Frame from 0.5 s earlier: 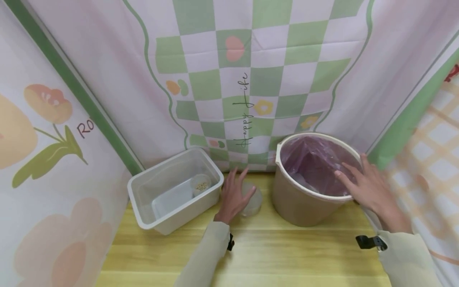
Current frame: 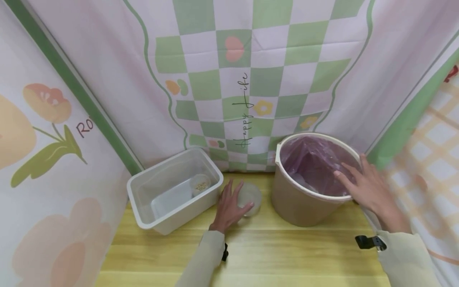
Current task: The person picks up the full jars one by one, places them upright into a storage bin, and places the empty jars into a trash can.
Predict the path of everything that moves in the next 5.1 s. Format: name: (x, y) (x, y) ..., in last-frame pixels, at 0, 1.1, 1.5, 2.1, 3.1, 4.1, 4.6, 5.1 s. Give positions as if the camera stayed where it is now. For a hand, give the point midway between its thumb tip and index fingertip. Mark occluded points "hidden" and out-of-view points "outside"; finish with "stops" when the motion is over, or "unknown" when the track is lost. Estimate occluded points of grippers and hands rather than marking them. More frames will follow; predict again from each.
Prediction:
empty clear plastic jar with lid: (250, 199) (249, 198) (248, 198) (248, 198) (250, 192) (254, 185) (258, 165) (274, 148)
left hand: (257, 192) (260, 202) (260, 201) (259, 200) (262, 196) (265, 189) (269, 171) (283, 156)

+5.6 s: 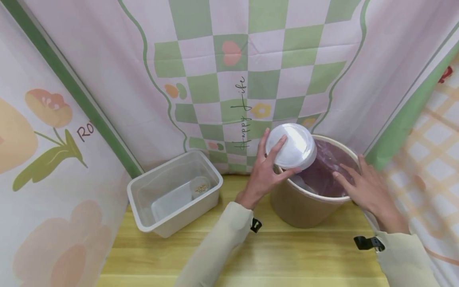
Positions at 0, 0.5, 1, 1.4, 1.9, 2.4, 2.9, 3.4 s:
empty clear plastic jar with lid: (291, 147) (302, 148) (310, 154) (314, 160) (318, 187) stops
left hand: (301, 155) (311, 155) (321, 160) (326, 163) (323, 149) (315, 155) (289, 160) (266, 174)

